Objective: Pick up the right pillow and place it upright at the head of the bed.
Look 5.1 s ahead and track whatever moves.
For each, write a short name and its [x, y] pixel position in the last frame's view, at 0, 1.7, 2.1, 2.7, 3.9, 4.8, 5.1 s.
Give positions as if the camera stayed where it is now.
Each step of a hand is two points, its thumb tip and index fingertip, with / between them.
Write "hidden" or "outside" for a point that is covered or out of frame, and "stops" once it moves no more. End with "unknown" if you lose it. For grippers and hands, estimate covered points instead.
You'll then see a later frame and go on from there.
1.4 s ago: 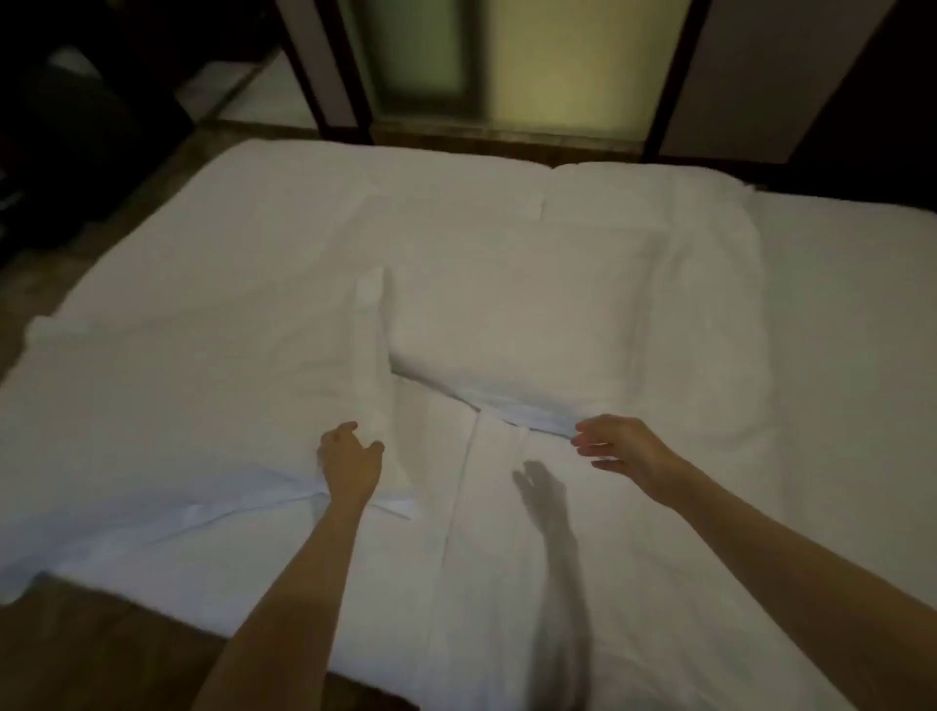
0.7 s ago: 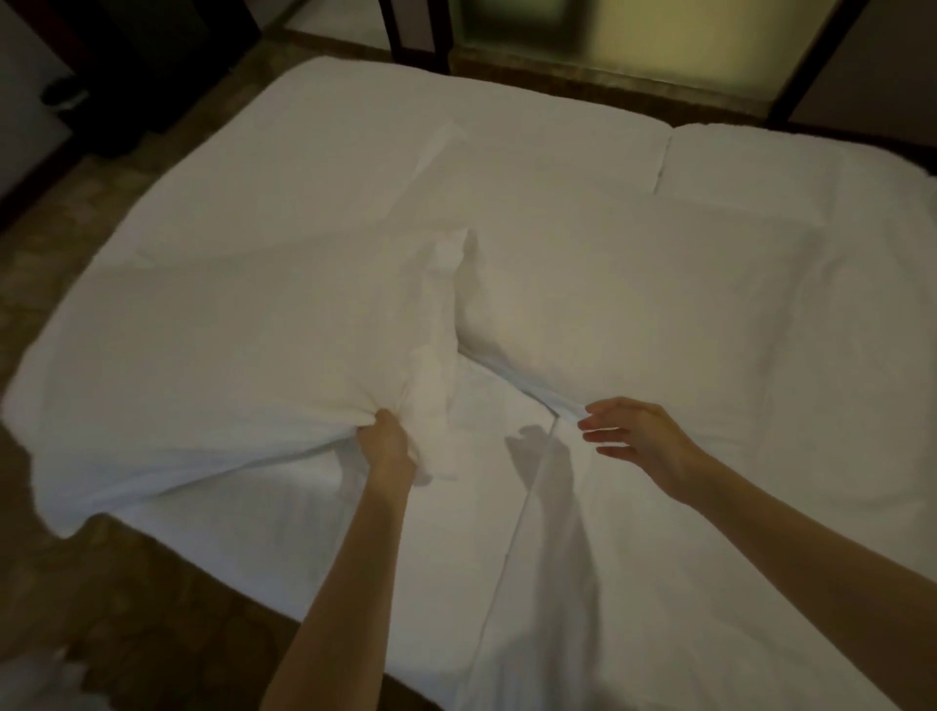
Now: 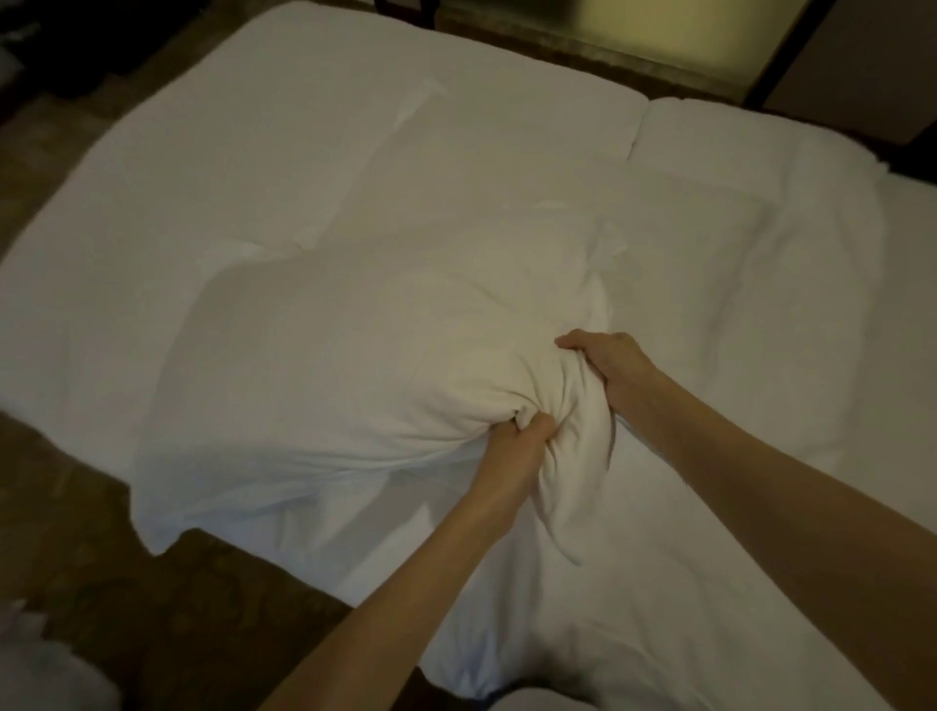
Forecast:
white pillow: [381, 359] hidden hidden outside outside outside outside

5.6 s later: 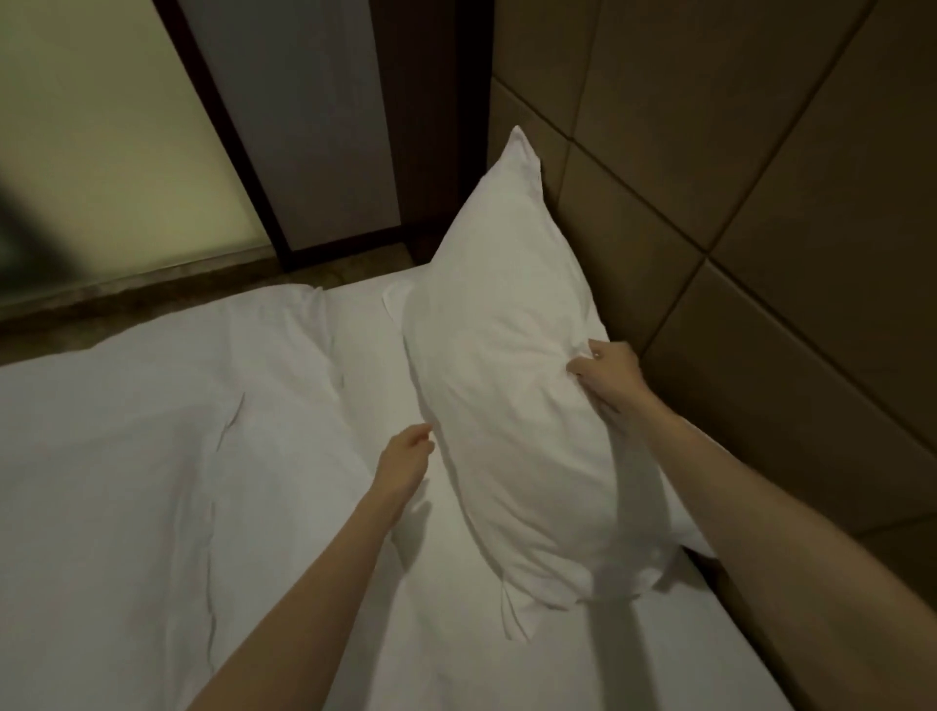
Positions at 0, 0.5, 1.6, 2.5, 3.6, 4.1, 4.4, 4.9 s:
white pillow: [520, 388] [507, 377] [489, 294] [489, 291] [494, 289] stops
left hand: [427, 442]/[431, 426] [529, 489]/[450, 418] [490, 365]/[475, 319] [497, 400]/[457, 367] [468, 405]/[459, 408] [492, 399]/[463, 364] [511, 440]/[511, 391] [449, 380]/[456, 379]
right hand: [574, 365]/[570, 362] [541, 349]/[540, 320] [526, 288]/[550, 272] [546, 255]/[540, 229] [492, 303]/[493, 268] [546, 304]/[558, 270] [531, 338]/[524, 303] [597, 330]/[599, 330]

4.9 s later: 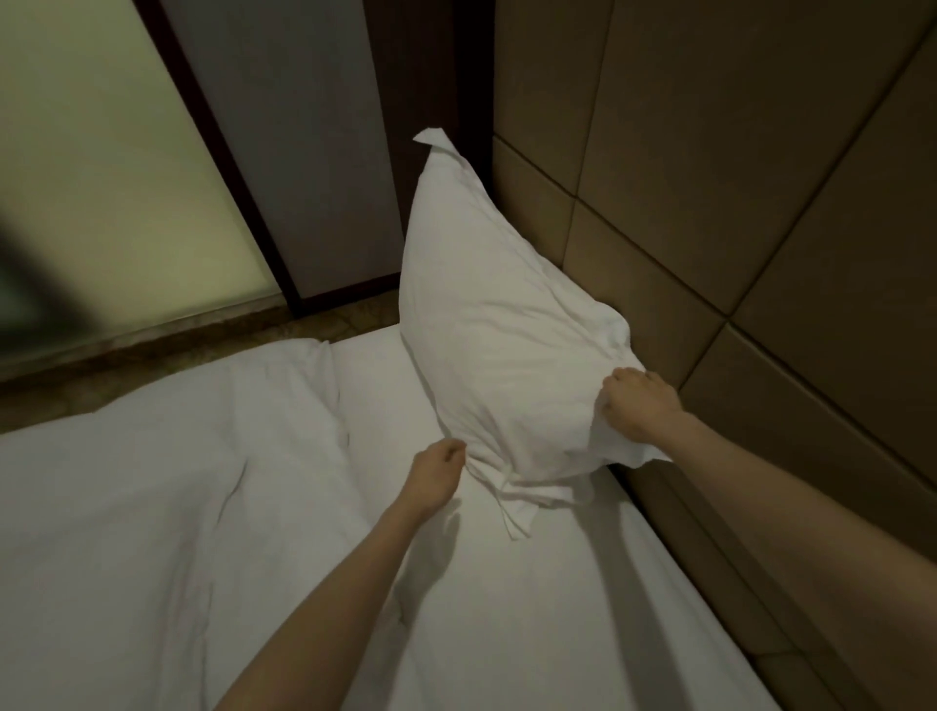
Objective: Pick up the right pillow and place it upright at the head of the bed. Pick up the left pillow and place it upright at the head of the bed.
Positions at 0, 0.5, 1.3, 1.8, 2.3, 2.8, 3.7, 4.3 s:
white pillow: [95, 601] [95, 601] [95, 601] [95, 601] [95, 601] [44, 673] [188, 512] [457, 637]
left hand: [458, 452]/[466, 449] [405, 439]/[424, 433] outside outside outside outside outside outside
right hand: [612, 396]/[614, 394] [596, 409]/[589, 414] outside outside outside outside outside outside

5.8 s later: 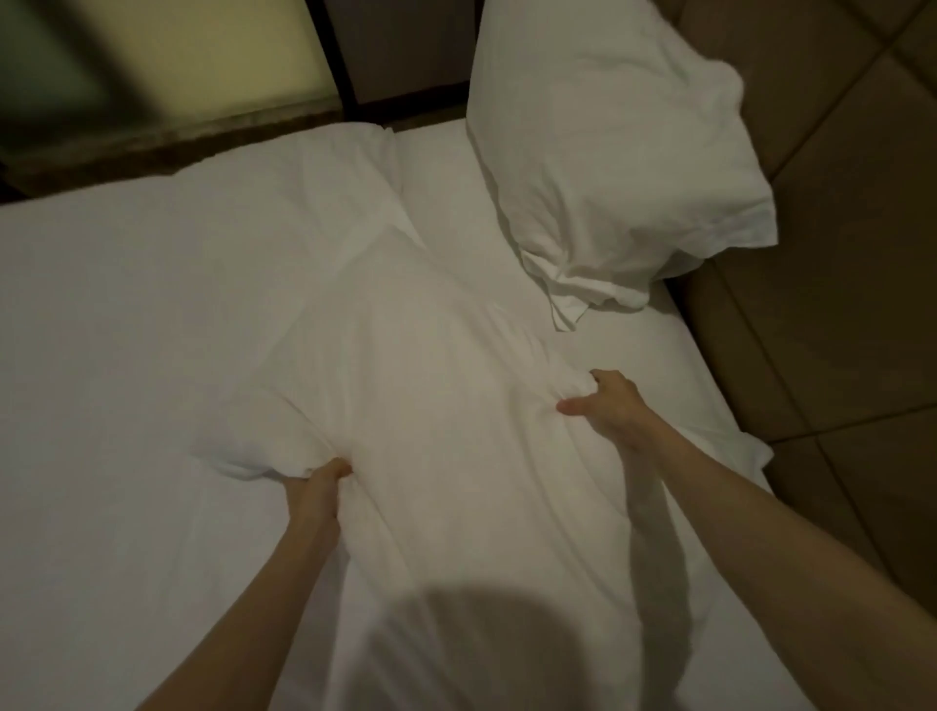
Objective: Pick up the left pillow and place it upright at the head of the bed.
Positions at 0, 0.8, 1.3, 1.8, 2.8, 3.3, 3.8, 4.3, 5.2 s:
white pillow: [468, 484] [685, 364] [738, 420] [732, 423] [733, 452] [778, 450] [735, 459] [746, 440] [763, 441]
left hand: [353, 471]/[318, 452] [502, 327]/[511, 316] [601, 378]/[602, 377] [636, 448]/[602, 433] [689, 493]/[650, 472] [748, 455]/[686, 419] [724, 588]/[707, 547] [653, 395]/[633, 360] [607, 401]/[602, 392]
right hand: [553, 411]/[571, 391] outside [898, 463]/outside [869, 460]/[929, 413] outside outside [887, 434]/[868, 369] [835, 348]/[823, 274] [861, 267]/[861, 209]

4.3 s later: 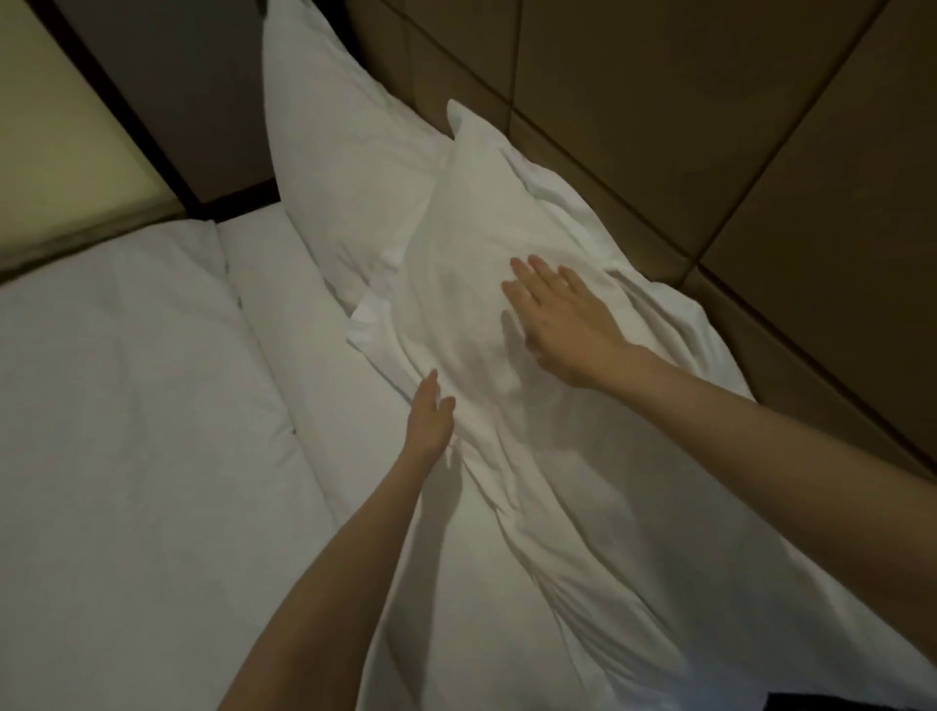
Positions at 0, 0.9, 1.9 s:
white pillow: [564, 418] [589, 415] [589, 415]
left hand: [449, 398]/[434, 374] [423, 415]/[425, 409] [598, 587]/[603, 533]
right hand: [530, 323]/[506, 271] [541, 260]/[533, 219] [659, 494]/[632, 428]

